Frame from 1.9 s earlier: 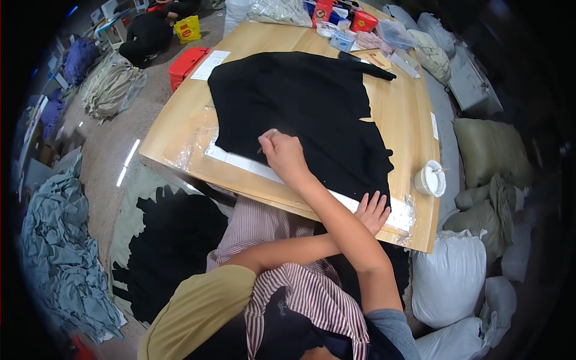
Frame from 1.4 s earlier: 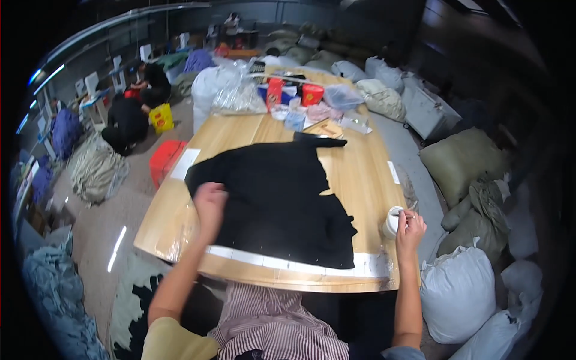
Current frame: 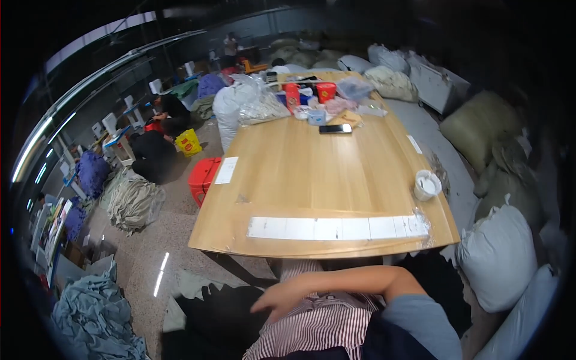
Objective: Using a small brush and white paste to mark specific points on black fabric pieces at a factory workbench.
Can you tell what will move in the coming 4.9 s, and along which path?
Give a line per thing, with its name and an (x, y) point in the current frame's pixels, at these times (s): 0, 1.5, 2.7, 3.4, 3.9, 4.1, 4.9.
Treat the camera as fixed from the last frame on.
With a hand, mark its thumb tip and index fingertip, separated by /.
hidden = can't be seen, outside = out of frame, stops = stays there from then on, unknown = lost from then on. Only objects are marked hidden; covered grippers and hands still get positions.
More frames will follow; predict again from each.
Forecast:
black fabric piece: hidden hidden (426, 310) (373, 287) (325, 289) (332, 285) (357, 275)
left hand: (245, 328)/(244, 328) (262, 311)/(260, 311) (411, 306)/(416, 304) (286, 273)/(313, 270) (257, 283)/(263, 278) (265, 289)/(268, 273) (324, 273)/(314, 260)
right hand: (273, 324)/(252, 310) (365, 341)/(372, 334) (414, 319)/(436, 312) (405, 329)/(392, 297) (338, 293)/(341, 287) (327, 288)/(329, 281) (328, 284)/(328, 263)

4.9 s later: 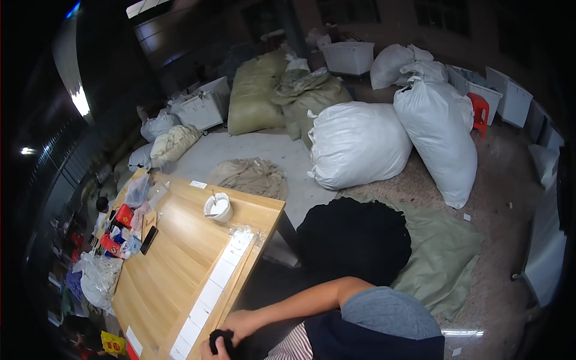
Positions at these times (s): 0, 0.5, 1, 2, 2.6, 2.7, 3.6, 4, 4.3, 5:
small thin brush: (212, 214) (212, 214) (212, 214) (212, 214) (212, 214) (212, 214) (212, 214) (213, 204) (216, 196) (232, 251)
black fabric piece: (256, 310) (268, 244) (219, 340) (252, 325) (246, 330) (249, 329) (247, 322) (239, 325) stops
left hand: (228, 341)/(216, 340) (247, 359)/(239, 356) outside outside/(165, 359) (181, 357)/(180, 356) (184, 357)/(182, 358) (258, 281)/(239, 261) stops
right hand: (237, 344)/(222, 333) (263, 158)/(239, 154) (147, 348)/(146, 343) (239, 261)/(237, 259) (224, 266)/(230, 263) (224, 267)/(230, 264) (234, 252)/(241, 250) (208, 215)/(210, 210) (212, 198)/(215, 199) (225, 248)/(229, 251)

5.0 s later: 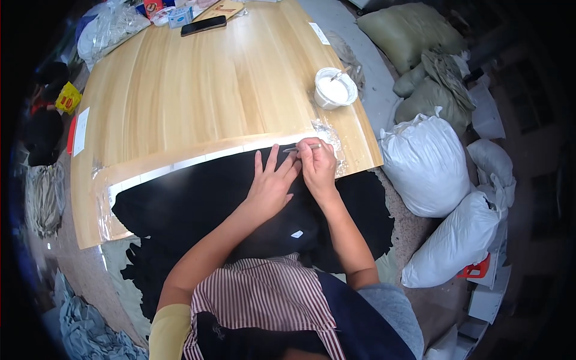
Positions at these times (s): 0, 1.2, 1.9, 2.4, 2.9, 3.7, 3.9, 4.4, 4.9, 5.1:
small thin brush: (301, 148) (212, 155) (144, 170) (341, 80) (338, 87) (334, 97) stops
black fabric piece: (216, 207) (216, 207) (216, 207) (216, 207) (222, 196) (250, 150) (257, 154) (205, 118) (212, 126) (204, 106)
left hand: (288, 195)/(298, 164) (303, 183)/(303, 160) (308, 183)/(305, 160) (183, 230)/(185, 227) (143, 231)/(148, 233) (168, 199)/(165, 188) (159, 198)/(158, 180) unknown
right hand: (303, 144)/(302, 148) (206, 146)/(213, 150) (137, 166)/(144, 169) (345, 77)/(339, 79) (380, 140)/(375, 123) unknown

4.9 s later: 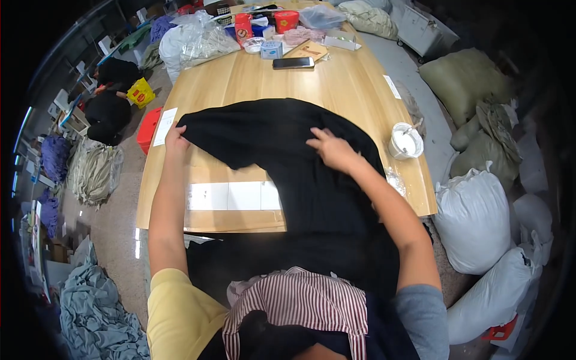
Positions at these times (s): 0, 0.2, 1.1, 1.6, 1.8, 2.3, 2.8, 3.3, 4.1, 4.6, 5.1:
small thin brush: (405, 150) (405, 150) (405, 150) (405, 150) (405, 150) (405, 150) (407, 142) (426, 171) (353, 184) (306, 180) (266, 180)
black fabric piece: (292, 157) (288, 138) (280, 120) (275, 140) stops
left hand: (186, 127)/(179, 119) (189, 128)/(181, 121) (208, 160)/(203, 163) (198, 186)/(195, 188) (196, 188)/(192, 191) (227, 198)/(228, 197) (352, 198)/(360, 194) (361, 217)/(363, 196) (363, 219)/(369, 195) (364, 213)/(366, 193) (366, 214)/(368, 193)
right hand: (322, 153)/(309, 143) (311, 121)/(300, 113) (347, 147)/(343, 141) (364, 195)/(355, 188) (363, 196)/(355, 189) (385, 188)/(386, 179) (403, 145)/(404, 145) (422, 171)/(421, 169) (355, 178)/(352, 182) (307, 171)/(308, 175) (262, 170)/(266, 175)

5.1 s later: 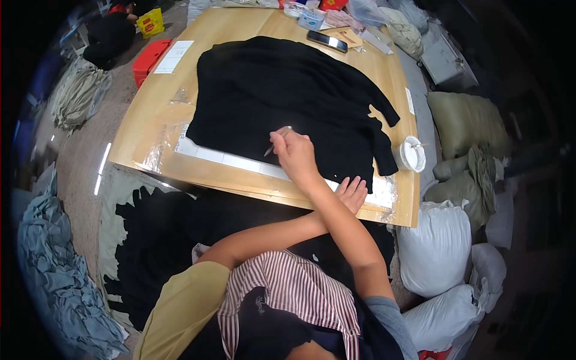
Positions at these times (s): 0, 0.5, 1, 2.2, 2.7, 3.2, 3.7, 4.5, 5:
small thin brush: (276, 143) (257, 124) (409, 219) (411, 157) stops
black fabric piece: (288, 103) (288, 103) (295, 111) (155, 248) hidden hidden hidden hidden hidden
black fabric piece: (270, 211) (270, 211) (270, 211) (270, 211) (223, 223) (279, 255) (259, 230) (263, 198) (257, 195)
left hand: (356, 208)/(364, 189) (354, 212)/(362, 190) (257, 87)/(253, 48) (177, 240)/(175, 238) (196, 219)/(189, 210) (257, 243)/(253, 213) (141, 178)/(146, 160) (186, 142)/(177, 143) (334, 206)/(343, 190)
right hand: (277, 131)/(278, 138) (263, 117)/(259, 123) (421, 217)/(412, 215) (370, 168)/(385, 155) (273, 244)/(273, 219) (310, 242)/(306, 243) (342, 234)/(336, 224) (353, 174)/(356, 179) (355, 179)/(358, 183)

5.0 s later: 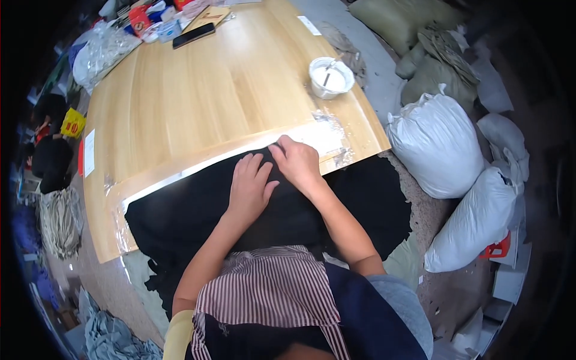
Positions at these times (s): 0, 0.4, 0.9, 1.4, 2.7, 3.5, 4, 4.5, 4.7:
small thin brush: (327, 78) (327, 78) (334, 75) (321, 132) (208, 162) (143, 188) (186, 139) (324, 76) (293, 101)
left hand: (274, 185)/(269, 165) (291, 193)/(297, 154) (288, 192)/(298, 153) (290, 190)/(299, 152) (304, 174)/(301, 150) (308, 173)/(304, 149) (283, 210)/(278, 183) (141, 264)/(138, 255) (155, 254)/(154, 243)
right hand: (278, 145)/(287, 146) (302, 131)/(313, 132) (333, 68)/(335, 73) (320, 125)/(318, 129) (213, 151)/(218, 153) (149, 174)/(156, 177) (217, 111)/(214, 120) (319, 79)/(328, 66) (204, 250)/(189, 213)

